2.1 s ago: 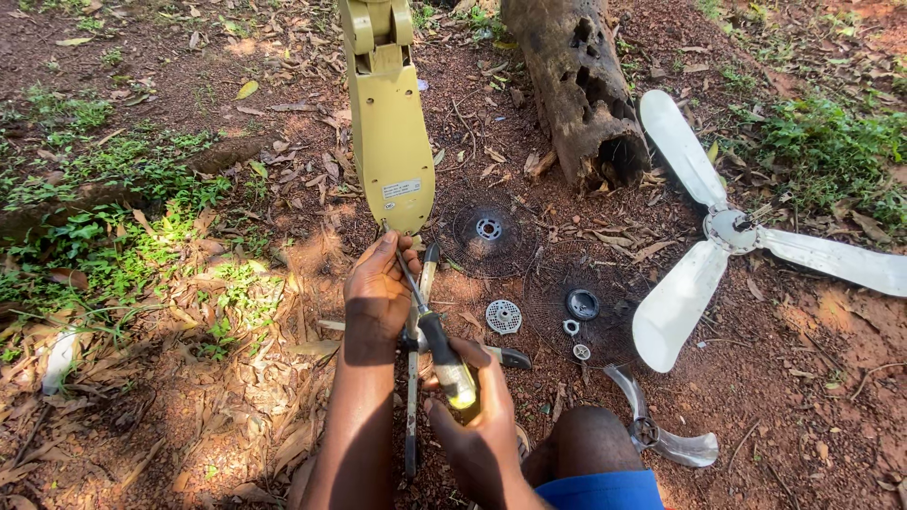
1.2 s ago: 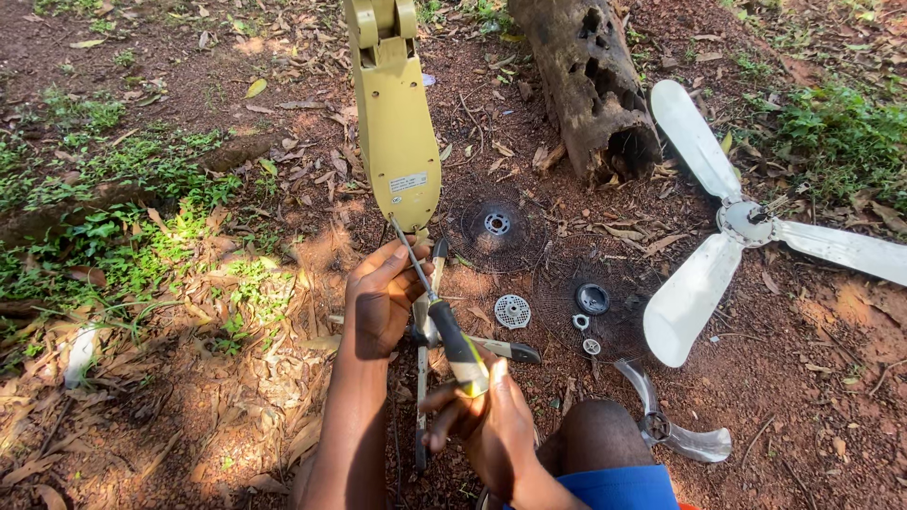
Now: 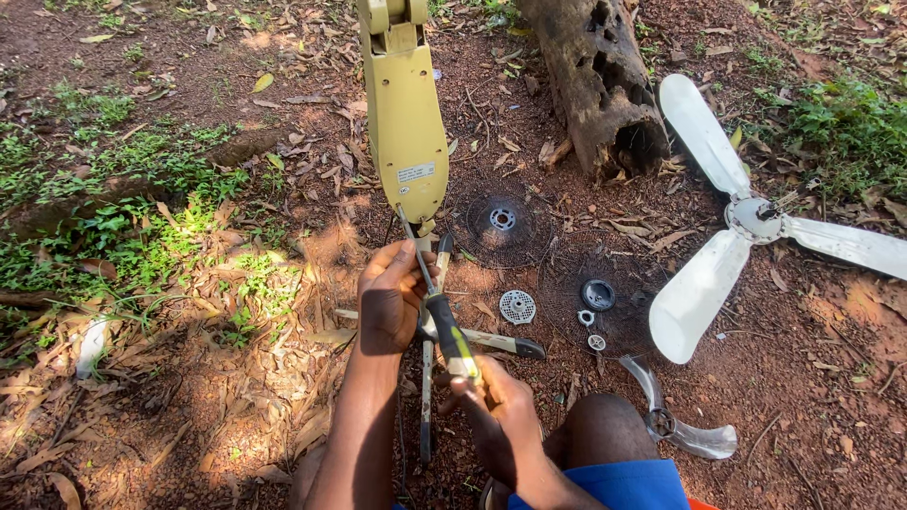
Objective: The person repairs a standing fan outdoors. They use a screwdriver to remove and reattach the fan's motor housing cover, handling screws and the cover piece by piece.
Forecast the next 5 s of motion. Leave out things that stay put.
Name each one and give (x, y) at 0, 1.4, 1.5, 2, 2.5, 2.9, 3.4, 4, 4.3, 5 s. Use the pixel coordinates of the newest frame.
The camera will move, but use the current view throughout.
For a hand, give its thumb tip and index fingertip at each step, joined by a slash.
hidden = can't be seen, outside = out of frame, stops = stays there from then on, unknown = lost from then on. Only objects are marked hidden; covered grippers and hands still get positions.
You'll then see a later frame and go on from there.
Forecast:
black and yellow screwdriver: (438, 307) (436, 310) (438, 309) (438, 307) (438, 313) (433, 318) (442, 319) (493, 220) (566, 292) (597, 285)
left hand: (406, 243)/(416, 239) (410, 254)/(418, 246) (411, 256)/(418, 249) (411, 249)/(418, 248) (410, 255)/(424, 250) (410, 254)/(414, 258) (434, 276)/(433, 267) (439, 223)/(462, 224) (481, 258)/(496, 267) (544, 274)/(554, 282)
right hand: (457, 379)/(450, 373) (445, 398)/(472, 349) (460, 389)/(460, 364) (455, 385)/(459, 369) (443, 397)/(469, 348) (449, 396)/(434, 375) (439, 356)/(433, 344) (493, 210)/(483, 210) (576, 276)/(557, 274) (589, 283)/(591, 281)

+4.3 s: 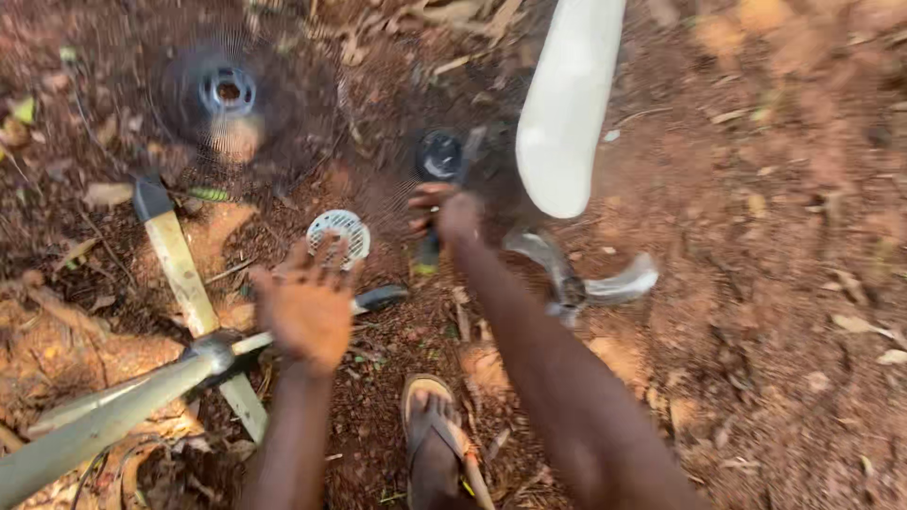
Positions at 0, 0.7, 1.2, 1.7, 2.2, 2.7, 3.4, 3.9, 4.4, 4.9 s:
black and yellow screwdriver: (442, 213) (486, 158) (492, 176) (411, 385) outside outside outside outside hidden hidden
left hand: (248, 270)/(305, 239) (398, 199)/(421, 194) (416, 233)/(430, 237) (323, 382)/(340, 347) outside outside outside outside unknown
right hand: (450, 181)/(420, 186) (474, 159)/(476, 155) (464, 186)/(470, 189) (367, 411)/(334, 379) outside outside outside outside outside unknown

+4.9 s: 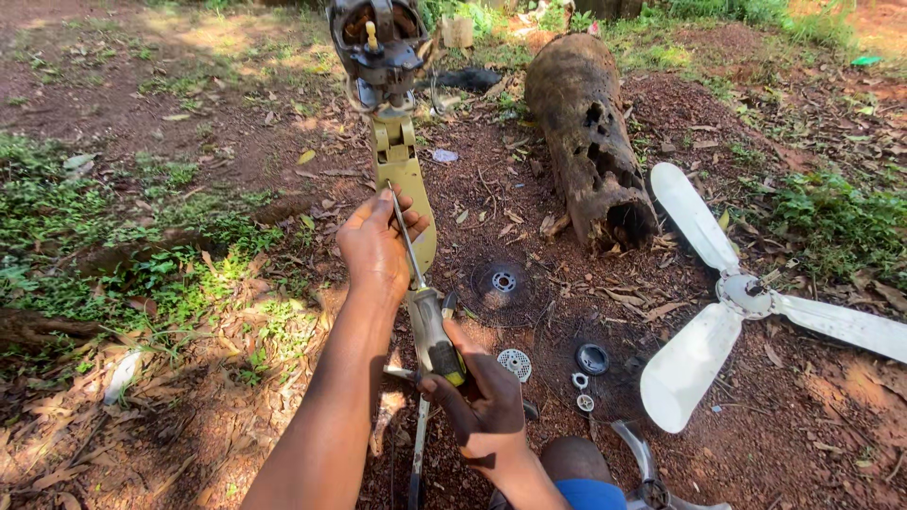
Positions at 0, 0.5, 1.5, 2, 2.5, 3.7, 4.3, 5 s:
black and yellow screwdriver: (424, 299) (423, 291) (427, 255) stops
left hand: (383, 195)/(396, 190) (386, 203)/(398, 194) (412, 221)/(424, 206) (408, 219)/(412, 209) (400, 219)/(417, 211) (410, 227)/(425, 229) (407, 229)/(430, 233) (408, 225)/(419, 229)
right hand: (427, 380)/(449, 326) (426, 368)/(445, 309) (445, 317)/(457, 281) (445, 328)/(452, 338) (443, 318)/(440, 314) (445, 314)/(459, 319) (455, 318)/(443, 330) (445, 326)/(460, 289)

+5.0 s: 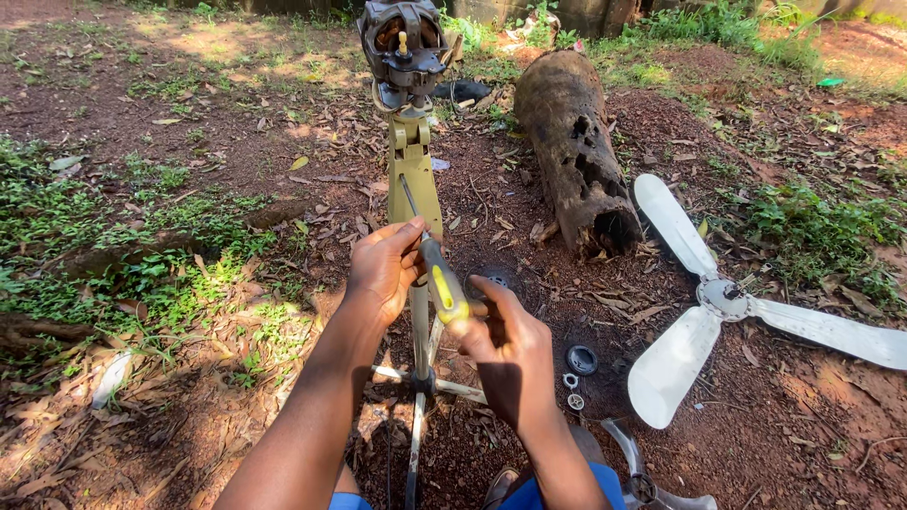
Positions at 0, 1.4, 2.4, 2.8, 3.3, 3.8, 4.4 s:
black and yellow screwdriver: (429, 249) (476, 279) (591, 413) (586, 378) (594, 370) (587, 359) (537, 318)
left hand: (414, 219)/(424, 224) (473, 264)/(475, 261) (532, 348)/(548, 362) (537, 345)/(548, 356) (537, 355)/(545, 366) (551, 362)/(553, 363) (498, 318)/(501, 319)
right hand: (456, 315)/(468, 281) (470, 323)/(460, 312) (596, 400)/(585, 398) (580, 379)/(574, 374) (585, 370)/(582, 369) (578, 359)/(579, 360) (513, 323)/(514, 327)

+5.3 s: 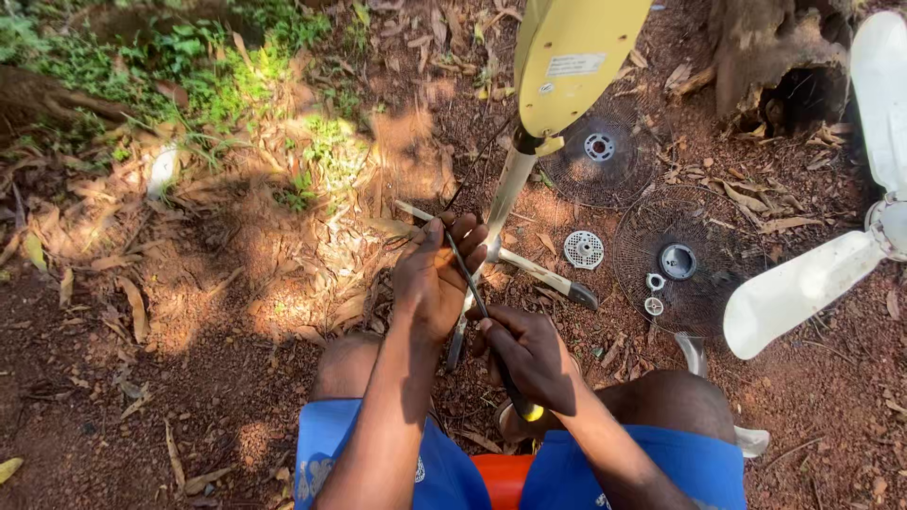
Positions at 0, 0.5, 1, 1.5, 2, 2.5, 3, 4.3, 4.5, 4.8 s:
black and yellow screwdriver: (488, 323) (492, 334) (506, 318) (563, 249) (635, 194) (711, 148) (704, 158) (697, 230) (680, 218) (659, 225)
small metal screw: (448, 234) (458, 234) (518, 163) (610, 53) outside outside outside (620, 76) (622, 73) (634, 68)
left hand: (426, 228)/(446, 223) (442, 227)/(462, 224) (444, 193)/(455, 192) (598, 69)/(623, 68) outside outside outside (614, 94)/(627, 78) (612, 90)/(629, 89) (625, 102)/(639, 91)
right hand: (487, 328)/(470, 327) (493, 327)/(466, 322) (495, 359)/(499, 307) (590, 282)/(575, 273) (616, 276)/(658, 230) (679, 248)/(741, 184) (685, 270)/(737, 222) (682, 299)/(715, 260) (689, 287)/(710, 248) (676, 282)/(698, 248)

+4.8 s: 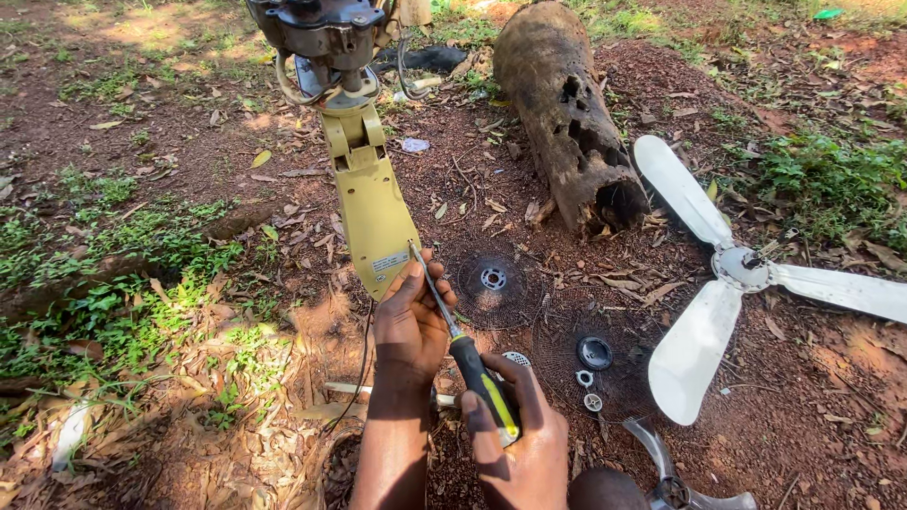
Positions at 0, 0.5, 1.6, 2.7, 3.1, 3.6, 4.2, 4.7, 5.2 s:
black and yellow screwdriver: (462, 347) (468, 332) (456, 334) (440, 336) (444, 329) (441, 331) (444, 331) (444, 329) (446, 318)
left hand: (411, 267)/(424, 254) (408, 263)/(427, 257) (419, 278)/(439, 278) (415, 273)/(421, 280) (418, 285)/(430, 274) (410, 278)/(428, 273) (416, 281)/(422, 273) (415, 280)/(432, 269) (418, 276)/(422, 272)
right hand: (471, 392)/(488, 357) (497, 387)/(523, 350) (480, 376)/(466, 368) (452, 423)/(479, 351) (466, 399)/(481, 356) (460, 425)/(478, 360) (454, 437)/(465, 351) (472, 424)/(486, 351) (488, 396)/(485, 390)

